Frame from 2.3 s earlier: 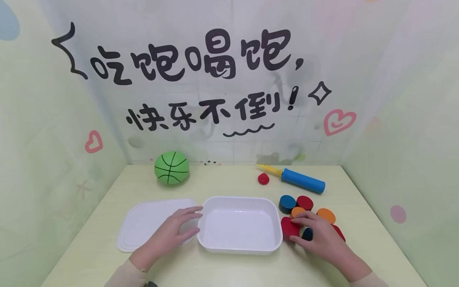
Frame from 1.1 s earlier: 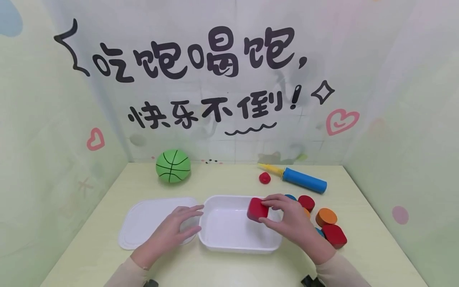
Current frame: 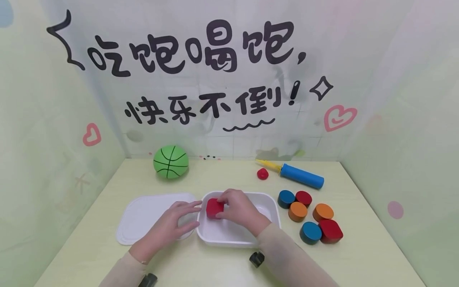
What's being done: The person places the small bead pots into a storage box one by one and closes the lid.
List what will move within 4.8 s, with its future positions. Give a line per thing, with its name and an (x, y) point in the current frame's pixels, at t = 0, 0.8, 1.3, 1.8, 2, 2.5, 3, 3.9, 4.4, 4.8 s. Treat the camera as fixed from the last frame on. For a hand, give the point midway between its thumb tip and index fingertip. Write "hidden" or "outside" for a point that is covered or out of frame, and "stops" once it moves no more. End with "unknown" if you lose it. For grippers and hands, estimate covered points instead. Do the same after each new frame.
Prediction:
blue round bead pot: (311, 233) (311, 233) (311, 233) (311, 233) (311, 233) (311, 233) (311, 233) (313, 230) (304, 225) (290, 218)
right hand: (216, 210) (214, 211) (227, 215) (252, 216) (266, 220) (297, 226) (311, 231) (312, 235) (304, 229) (290, 222)

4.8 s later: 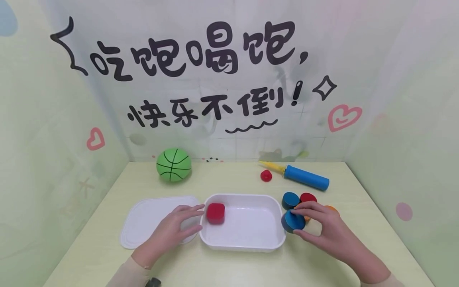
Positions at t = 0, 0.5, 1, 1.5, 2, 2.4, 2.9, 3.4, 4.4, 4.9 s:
blue round bead pot: (293, 222) (261, 223) (236, 228) (221, 233) (216, 234) stops
right hand: (294, 226) (261, 226) (235, 231) (218, 236) (214, 239) (214, 240) (235, 233) (272, 232) (331, 229) (337, 232)

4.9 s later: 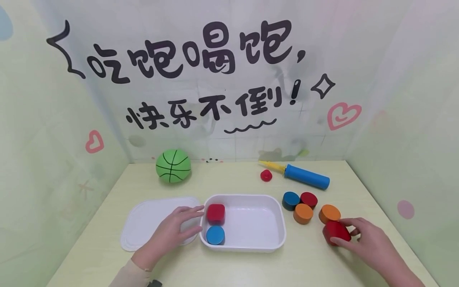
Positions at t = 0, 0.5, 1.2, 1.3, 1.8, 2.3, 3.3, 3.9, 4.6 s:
red square bead pot: (336, 233) (335, 234) (322, 230) (318, 227) (289, 215) (261, 215) (236, 215) stops
right hand: (338, 232) (337, 233) (325, 233) (320, 230) (293, 220) (264, 220) (236, 218) (236, 219) (257, 218)

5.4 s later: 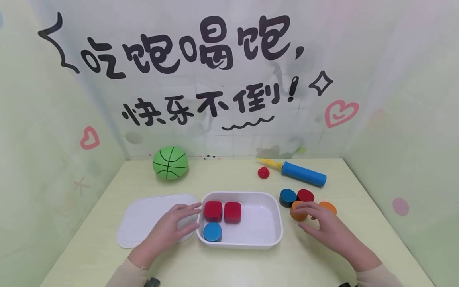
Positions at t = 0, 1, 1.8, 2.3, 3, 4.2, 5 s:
orange round bead pot: (299, 210) (300, 211) (302, 216) (287, 209) (250, 227) (232, 233) (231, 234)
right hand: (298, 220) (298, 212) (299, 216) (286, 212) (248, 231) (229, 239) (237, 235)

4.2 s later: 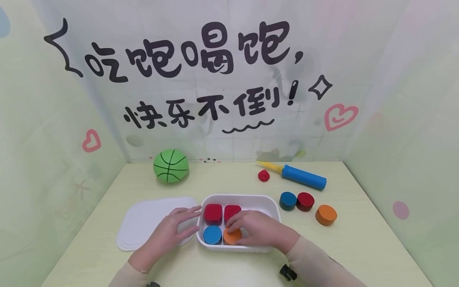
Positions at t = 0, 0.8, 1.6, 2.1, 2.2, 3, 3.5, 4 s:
orange round bead pot: (326, 215) (326, 215) (326, 215) (326, 215) (326, 215) (327, 215) (321, 213) (295, 214)
right hand: (229, 241) (237, 238) (300, 217) (327, 210) (328, 211) (327, 218) (320, 216) (297, 218)

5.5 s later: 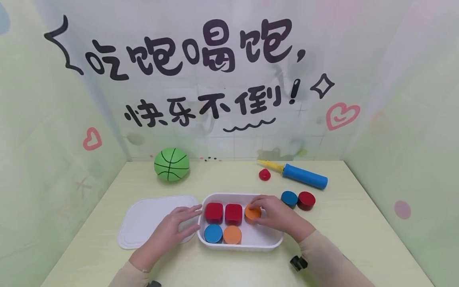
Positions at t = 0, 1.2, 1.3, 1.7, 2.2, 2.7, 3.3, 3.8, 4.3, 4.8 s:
red round bead pot: (306, 200) (306, 200) (306, 201) (308, 202) (308, 207) (296, 207) (268, 218) (256, 229) (253, 232) (252, 233)
right hand: (251, 218) (307, 203) (308, 203) (310, 205) (309, 210) (299, 213) (270, 226) (257, 236) (253, 239) (252, 239)

